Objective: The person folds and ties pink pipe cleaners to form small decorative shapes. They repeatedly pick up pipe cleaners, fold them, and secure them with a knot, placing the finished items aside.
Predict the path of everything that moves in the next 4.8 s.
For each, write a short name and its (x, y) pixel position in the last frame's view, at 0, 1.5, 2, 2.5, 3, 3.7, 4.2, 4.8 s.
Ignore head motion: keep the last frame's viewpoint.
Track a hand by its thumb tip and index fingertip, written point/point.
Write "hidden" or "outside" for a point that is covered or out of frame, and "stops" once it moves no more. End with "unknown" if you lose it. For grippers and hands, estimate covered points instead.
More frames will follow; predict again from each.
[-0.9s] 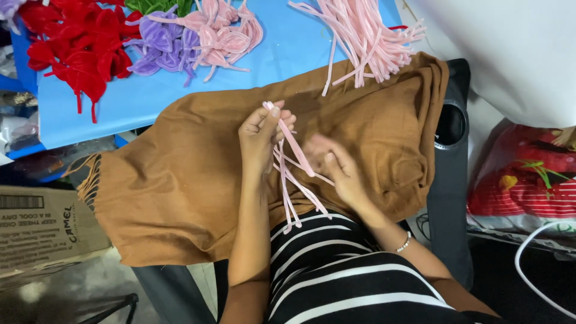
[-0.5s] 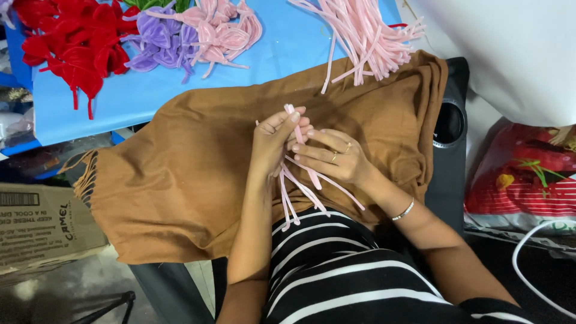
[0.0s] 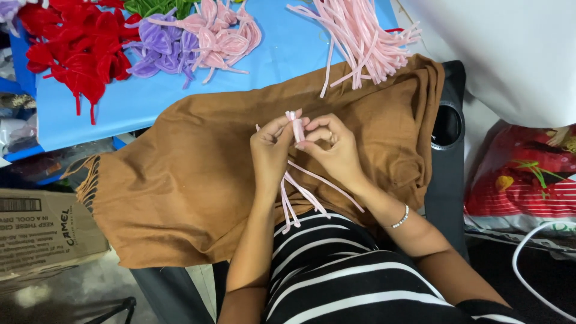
folded pink pipe cleaner bundle: (297, 129) (298, 139) (306, 162) (306, 140) (306, 143) (305, 151) (305, 139) (307, 136)
left hand: (294, 121)/(297, 109) (299, 143)/(307, 143) (296, 162)/(306, 152) (300, 144)/(287, 104) (311, 144)/(307, 119) (312, 150)/(306, 126) (306, 139)/(281, 107) (309, 150)/(321, 137)
right hand: (296, 144)/(307, 124) (309, 140)/(302, 135) (311, 163)/(318, 167) (307, 156)/(309, 163) (304, 163)/(306, 169) (303, 165)/(306, 170) (303, 161)/(307, 169) (327, 146)/(323, 138)

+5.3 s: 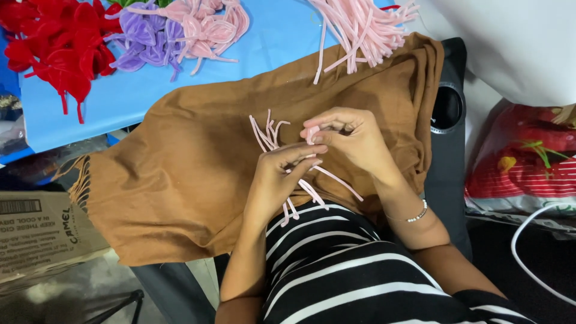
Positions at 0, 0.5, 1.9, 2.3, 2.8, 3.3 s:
folded pink pipe cleaner bundle: (312, 140) (304, 137) (294, 144) (266, 118) (296, 119) (290, 117)
single pink pipe cleaner: (333, 176) (333, 176) (312, 147) (326, 178) (306, 150) (301, 148)
left hand: (320, 160)/(327, 147) (306, 154)/(315, 142) (292, 140)/(300, 137) (271, 129)/(273, 118) (303, 139)/(307, 126) (299, 127)/(304, 123)
right hand: (306, 139)/(304, 118) (300, 131)/(297, 115) (330, 173)/(324, 166) (324, 187)/(328, 198) (312, 160)/(317, 173) (308, 163)/(314, 175)

